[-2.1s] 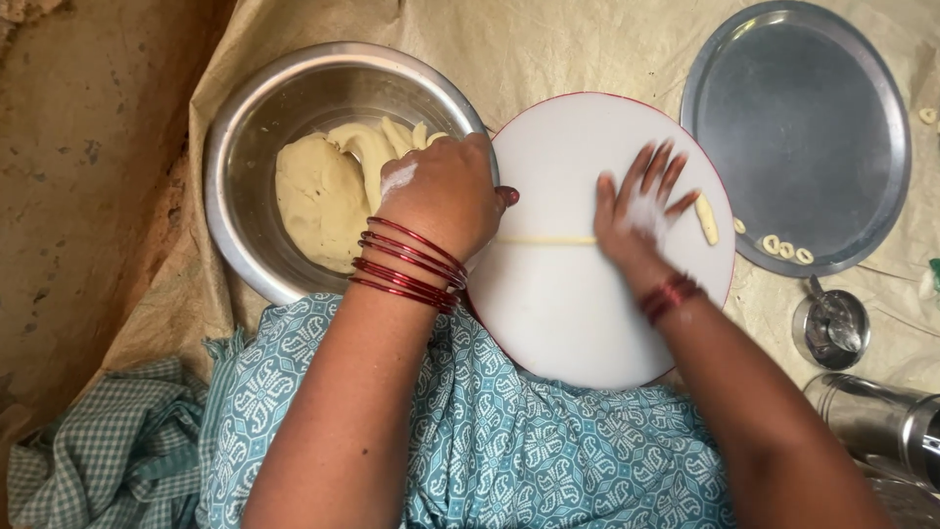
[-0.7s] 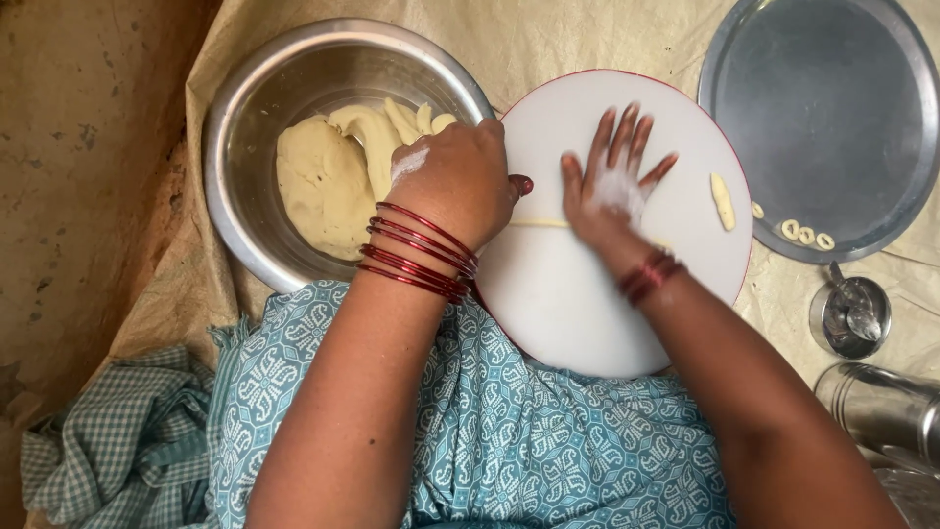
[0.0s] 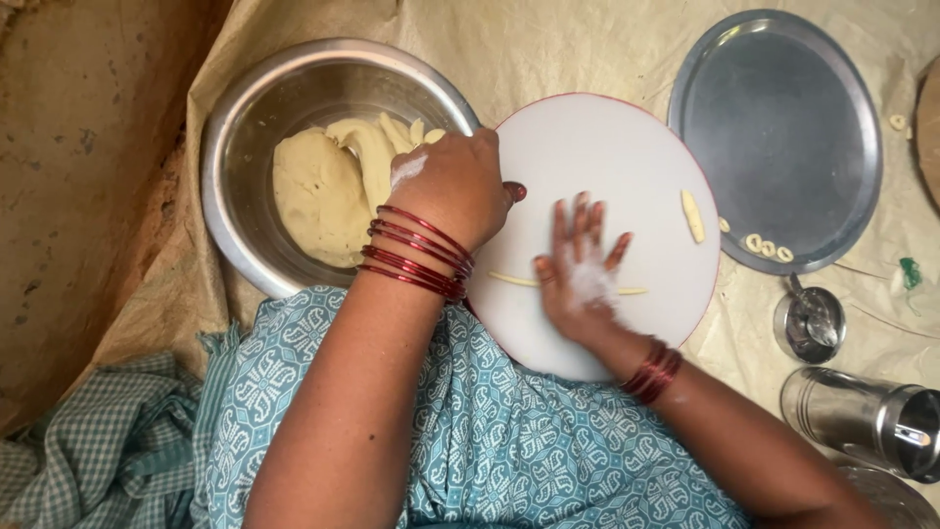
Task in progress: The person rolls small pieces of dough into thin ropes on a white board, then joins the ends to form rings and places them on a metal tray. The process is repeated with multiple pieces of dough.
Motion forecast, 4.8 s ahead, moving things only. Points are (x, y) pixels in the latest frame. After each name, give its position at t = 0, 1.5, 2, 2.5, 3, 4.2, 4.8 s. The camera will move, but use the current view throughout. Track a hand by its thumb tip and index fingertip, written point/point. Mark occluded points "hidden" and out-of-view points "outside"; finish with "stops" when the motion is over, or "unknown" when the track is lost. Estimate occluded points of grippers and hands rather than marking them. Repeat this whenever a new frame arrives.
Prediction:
long thin dough rope: (566, 285) (563, 255) (557, 270) (560, 281) (556, 284) (570, 292) (577, 295)
left hand: (521, 189)/(477, 161) (523, 199)/(478, 173) (523, 199)/(480, 170) (525, 195)/(482, 167) (524, 194)/(487, 165) (491, 247)/(496, 233) (520, 254)/(513, 253)
right hand: (537, 261)/(561, 205) (592, 211)/(625, 166) (583, 248)/(600, 194) (572, 233)/(605, 185) (567, 242)/(598, 193) (557, 270)/(542, 247) (524, 265)/(527, 240)

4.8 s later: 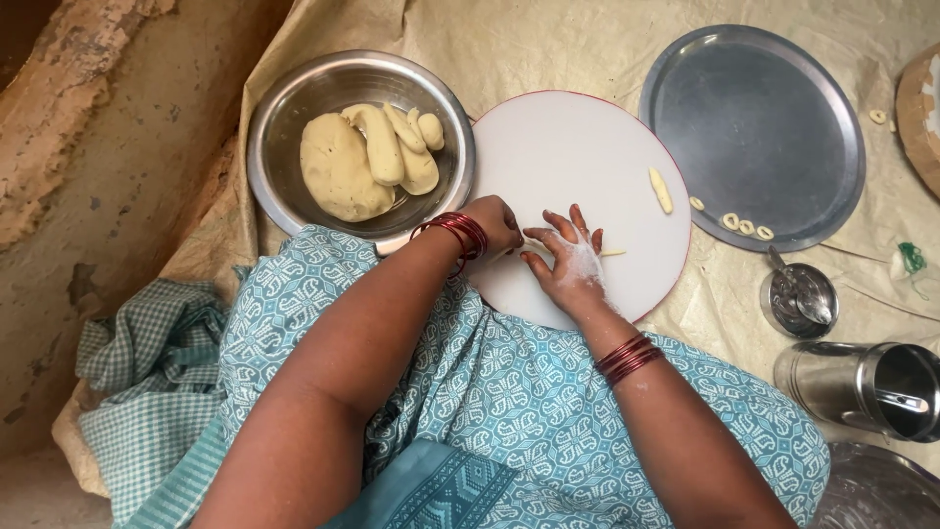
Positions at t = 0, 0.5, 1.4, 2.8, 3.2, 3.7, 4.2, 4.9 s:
left hand: (519, 245)/(513, 246) (526, 253)/(518, 251) (532, 199)/(534, 207) (536, 226)/(541, 218) (533, 225)/(549, 218) (535, 229)/(537, 219) (537, 224)/(540, 219) (546, 215)/(535, 226)
right hand: (523, 258)/(527, 235) (529, 252)/(531, 244) (533, 245)/(528, 226) (556, 228)/(550, 221) (555, 230)/(546, 225) (548, 235)/(548, 213) (543, 238)/(555, 205) (548, 233)/(564, 200)

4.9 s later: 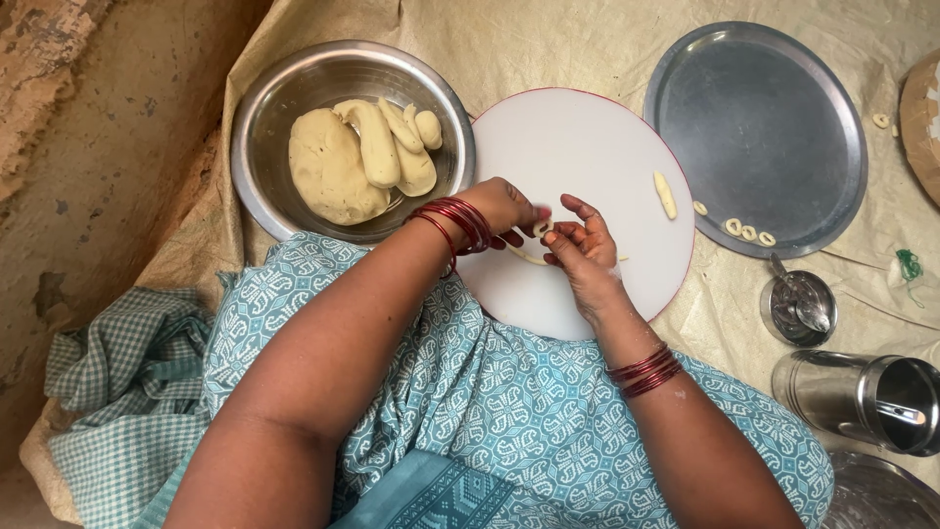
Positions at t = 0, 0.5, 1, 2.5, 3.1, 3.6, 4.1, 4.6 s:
long thin dough rope: (542, 263) (542, 263) (542, 263) (560, 257) stops
small dough ring piece: (542, 229) (546, 230) (568, 234) hidden hidden (564, 235) stops
small dough ring piece: hidden hidden hidden hidden (537, 235) (563, 211) stops
left hand: (545, 217)/(533, 227) (546, 223)/(538, 226) (527, 230)/(514, 216) (532, 245)/(532, 241) (535, 208)/(538, 203) stops
right hand: (546, 235)/(563, 200) (550, 233)/(554, 207) (578, 233)/(580, 222) (547, 263)/(548, 252) (543, 239)/(536, 224) (563, 216)/(566, 200) (563, 213)/(560, 208) (577, 208)/(561, 207)

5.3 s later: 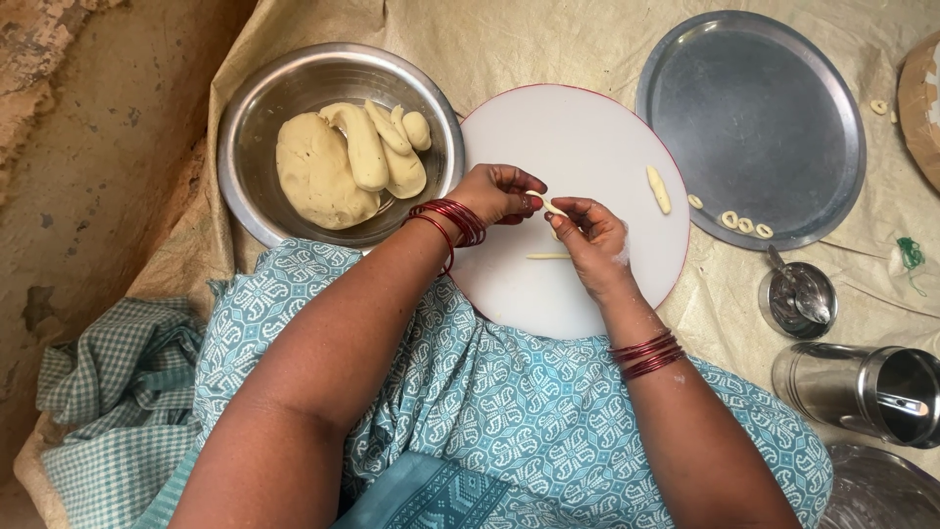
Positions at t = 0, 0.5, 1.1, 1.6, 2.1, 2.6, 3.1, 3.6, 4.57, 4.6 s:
left hand: (537, 204)/(542, 192) (544, 208)/(544, 203) (539, 192)/(542, 186) (539, 178)/(545, 177) (540, 179)/(546, 175) (543, 183)/(551, 176) (547, 197)/(551, 190) (549, 190)/(557, 190) (547, 212)/(555, 198) (548, 213)/(555, 199)
right hand: (552, 219)/(553, 203) (552, 220)/(553, 209) (555, 217)/(557, 201) (552, 218)/(555, 203) (550, 223)/(554, 206) (556, 219)/(559, 204) (576, 207)/(578, 195) (570, 210)/(577, 200) (565, 212)/(563, 203) (565, 212)/(565, 202)

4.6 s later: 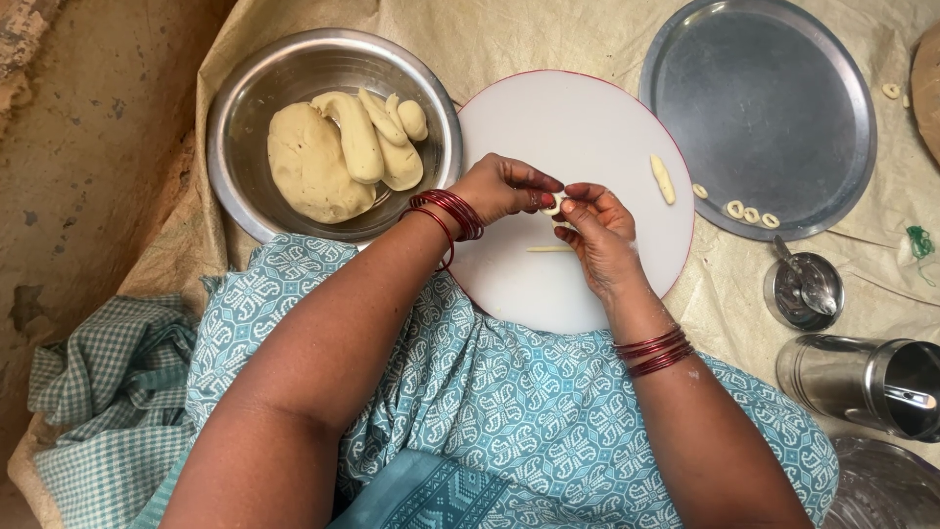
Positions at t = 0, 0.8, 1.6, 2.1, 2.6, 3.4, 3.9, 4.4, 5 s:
small dough ring piece: (555, 203) (553, 204) (554, 199) (552, 200) (553, 200) (584, 218) stops
left hand: (549, 203)/(556, 189) (546, 205)/(551, 198) (548, 184)/(548, 193) (551, 199)/(548, 198) (550, 186)/(545, 203) (539, 199)/(532, 204) (534, 210)/(527, 212) (544, 249)/(545, 232) (544, 235)/(543, 237)
right hand: (566, 202)/(566, 192) (552, 213)/(568, 183) (560, 206)/(575, 182) (565, 204)/(574, 182) (560, 208)/(575, 181) (598, 219)/(602, 199) (570, 252)/(566, 239) (551, 247)/(553, 238) (552, 247)/(550, 214)

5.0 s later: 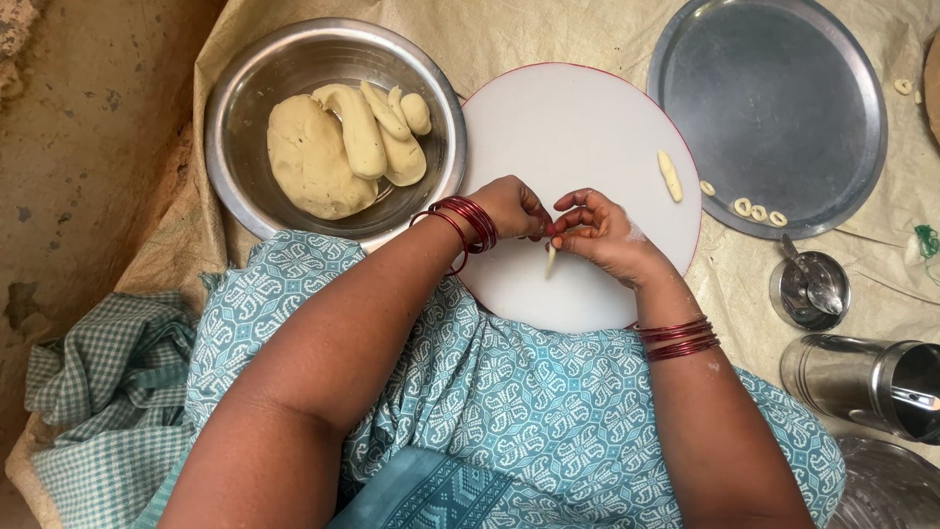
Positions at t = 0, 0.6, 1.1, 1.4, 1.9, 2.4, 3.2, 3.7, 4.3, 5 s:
short dough strip: hidden (518, 227) (531, 217) (545, 204) (534, 202) (513, 190) (521, 194) (528, 198) (534, 203) (576, 188)
left hand: (547, 231)/(546, 233) (537, 202)/(533, 210) (534, 191)/(537, 194) (539, 162)/(541, 188) (500, 117)/(572, 161) (470, 99)/(561, 120) (488, 120)/(569, 145) (487, 126)/(573, 164) (513, 127)/(576, 164) (563, 177)/(578, 177)
right hand: (555, 243)/(554, 210) (552, 248)/(543, 229) (535, 235)/(524, 217) (549, 216)/(550, 193) (560, 204)/(555, 185) (499, 286)/(520, 201) (499, 281)/(533, 204) (495, 260)/(526, 192) (541, 224)/(551, 217) (576, 210)/(587, 189)

